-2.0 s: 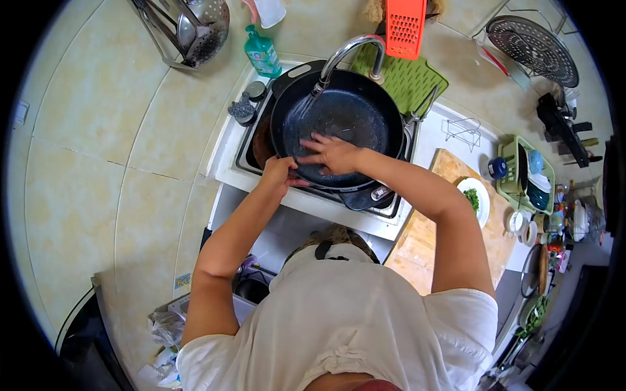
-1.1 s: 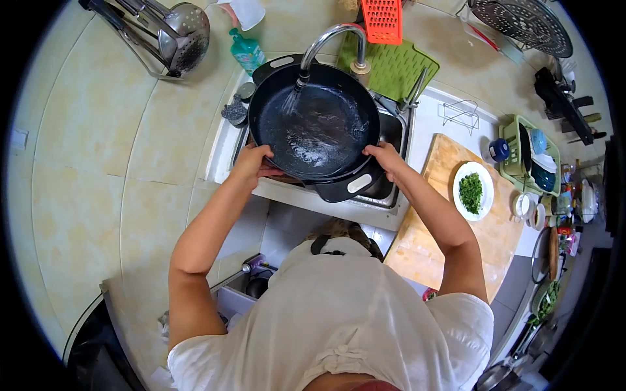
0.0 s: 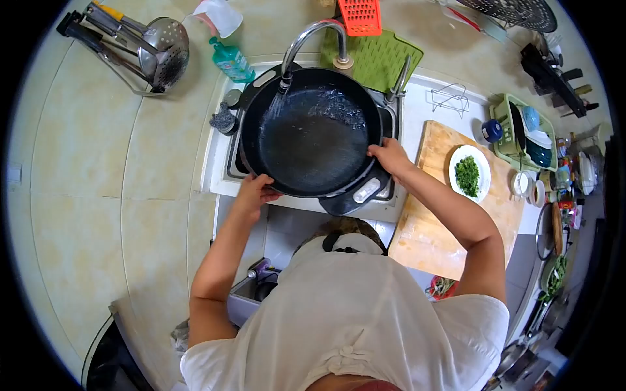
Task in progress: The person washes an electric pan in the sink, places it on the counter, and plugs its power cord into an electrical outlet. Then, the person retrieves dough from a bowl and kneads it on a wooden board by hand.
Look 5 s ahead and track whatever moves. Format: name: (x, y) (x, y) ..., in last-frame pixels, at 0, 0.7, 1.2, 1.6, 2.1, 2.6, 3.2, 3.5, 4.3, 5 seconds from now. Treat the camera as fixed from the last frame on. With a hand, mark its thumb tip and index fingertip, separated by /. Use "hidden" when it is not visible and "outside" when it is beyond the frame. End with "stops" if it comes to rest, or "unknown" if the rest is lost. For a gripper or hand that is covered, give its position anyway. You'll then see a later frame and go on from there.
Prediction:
black electric pan: (312, 134) (312, 150) (338, 169) (343, 176) (357, 177) (355, 176) (321, 142) (318, 134) (305, 139) (310, 136)
left hand: (271, 178)/(271, 175) (257, 173)/(240, 163) (292, 183)/(279, 168) (300, 185)/(291, 173) (341, 184)/(325, 164) (299, 183)/(300, 178) (249, 169)/(276, 170) (256, 154)/(272, 155) (260, 167)/(263, 162) (267, 161)/(269, 158)
right hand: (370, 150)/(373, 152) (369, 171)/(368, 176) (385, 198)/(381, 202) (383, 202)/(381, 207) (389, 204)/(382, 216) (404, 190)/(400, 197) (380, 149)/(382, 155) (378, 143)/(382, 151) (364, 152)/(368, 160) (310, 121)/(308, 110)

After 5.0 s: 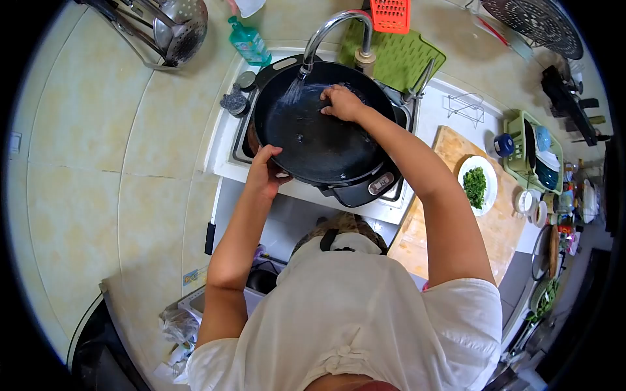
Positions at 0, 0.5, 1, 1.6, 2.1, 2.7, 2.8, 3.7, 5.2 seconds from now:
black electric pan: (325, 126) (321, 125) (314, 131) (311, 145) (307, 151) (337, 173) (345, 175) (363, 170) (365, 173)
chrome faucet lever: (390, 94) (390, 94) (390, 94) (374, 97) (366, 94) stops
left hand: (278, 147)/(280, 145) (276, 147)/(278, 144) (267, 152)/(268, 149) (261, 169)/(260, 164) (260, 177)/(261, 173) (283, 208)/(287, 198) (289, 212)/(294, 197) (323, 172)/(310, 159) (389, 209)/(365, 166)
right hand: (325, 111)/(325, 100) (330, 94)/(329, 91) (406, 128)/(404, 122) (368, 109)/(378, 96) (363, 89)/(365, 87) (399, 179)/(396, 158) (409, 184)/(410, 155) (400, 196)/(394, 188) (376, 203)/(370, 196)

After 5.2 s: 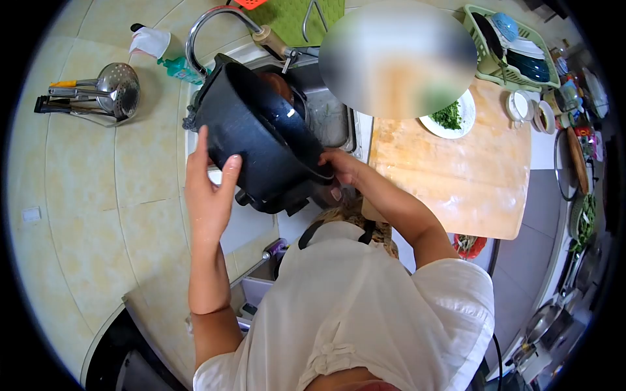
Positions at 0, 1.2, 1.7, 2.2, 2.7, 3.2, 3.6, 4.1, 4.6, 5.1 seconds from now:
black electric pan: (262, 135) (452, 264) (493, 291) (468, 317) (459, 330) (473, 340) (478, 328) (489, 317) (505, 315) (501, 313)
steel bowl of chopped ingredients: hidden (540, 328) (540, 328) (540, 328) (541, 328) (539, 329) (548, 329) hidden (605, 199) (604, 200)
left hand: (237, 157)/(206, 131) (392, 297)/(389, 274) (460, 323)/(458, 307) (439, 343)/(434, 329) (436, 357)/(430, 345) (452, 366)/(446, 353) (455, 353)/(449, 340) (471, 347)/(461, 335) (494, 347)/(486, 339) (491, 345)/(484, 336)
right hand: (319, 160)/(312, 156) (487, 267)/(491, 248) (527, 307)/(521, 302) (497, 326)/(492, 326) (531, 336)/(527, 329) (525, 336)/(524, 334) (534, 339)/(533, 336) (594, 269)/(593, 266) (601, 208)/(600, 205) (602, 208)/(599, 204)

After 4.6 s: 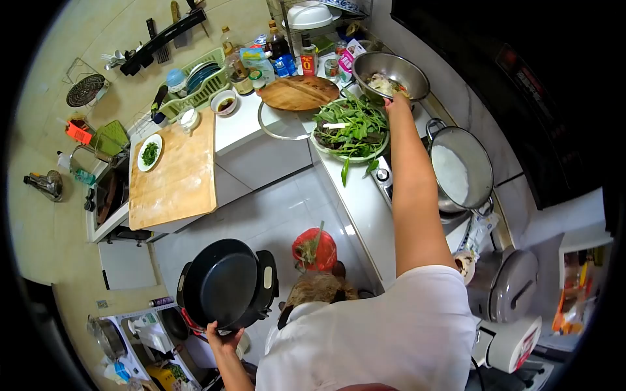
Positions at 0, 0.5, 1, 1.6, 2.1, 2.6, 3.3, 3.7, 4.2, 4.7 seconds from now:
black electric pan: (225, 284) (226, 284) (232, 284) (233, 297) (224, 300) (235, 295) (251, 293) (260, 294) (253, 294) (257, 297)
round yellow container: (433, 330) (433, 330) (433, 330) (432, 326) (431, 314) (386, 259) (389, 244) stops
small steel soup pot with ladle: (452, 347) (452, 347) (452, 347) (452, 347) (452, 347) (452, 347) (452, 347) (452, 347) (447, 344) (427, 321)
left hand: (213, 322)/(218, 316) (215, 320)/(220, 314) (207, 307)/(212, 301) (204, 313)/(207, 305) (199, 320)/(200, 311) (206, 316)/(209, 308) (221, 312)/(223, 302) (226, 312)/(228, 301) stops
right hand: (396, 93)/(398, 93) (398, 90)/(398, 95) (330, 258)/(332, 250) (414, 331)/(439, 328) (418, 322)/(443, 307) (371, 274)/(394, 253) (415, 344)/(407, 337) (442, 358)/(439, 353) (433, 353)/(434, 351) (413, 335)/(413, 330)

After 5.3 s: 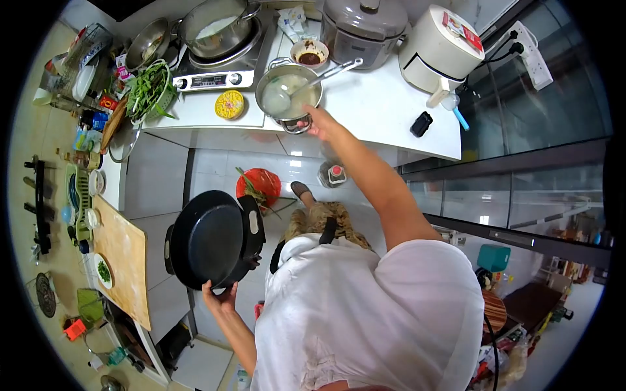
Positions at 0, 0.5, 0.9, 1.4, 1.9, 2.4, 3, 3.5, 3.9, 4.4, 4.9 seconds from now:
black electric pan: (213, 240) (231, 233) (285, 218) (383, 177) (393, 133) (394, 113) (385, 104) (391, 104) stops
small black device: (421, 124) (421, 124) (438, 125) (452, 129) stops
left hand: (209, 280)/(210, 276) (225, 280)/(226, 273) (283, 272)/(279, 263) (383, 225)/(373, 220) (404, 172)/(391, 171) (407, 152)/(378, 151) (397, 140)/(381, 141) (368, 143)/(352, 149) (370, 140)/(357, 142) (378, 141)/(358, 130) (378, 142)/(365, 134)
right hand: (304, 104)/(302, 108) (390, 126)/(397, 112) (423, 134)/(428, 126) (445, 139)/(448, 130) (471, 143)/(460, 144) (464, 132)/(451, 131) (450, 126)/(442, 124) (452, 91)/(460, 79) (379, 48)/(409, 29) unknown

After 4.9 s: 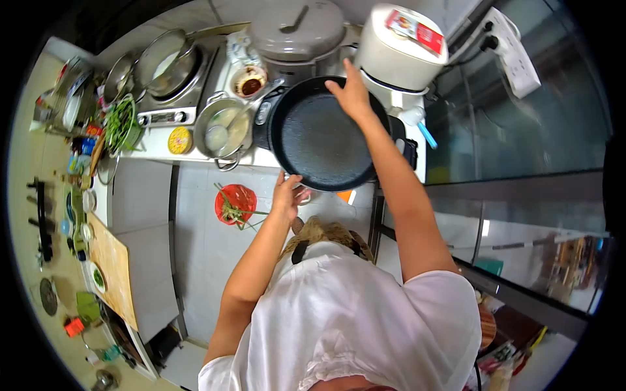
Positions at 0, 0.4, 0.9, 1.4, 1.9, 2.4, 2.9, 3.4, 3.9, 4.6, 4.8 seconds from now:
black power cord: hidden hidden hidden hidden hidden hidden (312, 362) (312, 362) (313, 363) (322, 370) (319, 384)
left hand: (301, 177)/(293, 167) (306, 177)/(299, 171) (308, 181)/(301, 172) (306, 180)/(299, 171) (284, 186)/(284, 185) (259, 275)/(259, 276) (300, 340)/(300, 338) (313, 377)/(315, 375) (310, 379)/(313, 376) outside outside
right hand: (328, 83)/(348, 60) (394, 103)/(424, 95) (387, 92)/(422, 91) (393, 90)/(428, 90) (420, 126)/(433, 121) (319, 221)/(314, 215) (251, 282)/(244, 277) (279, 330)/(272, 330) (305, 312)/(301, 310) (297, 329)/(293, 327) (292, 329)/(288, 327)

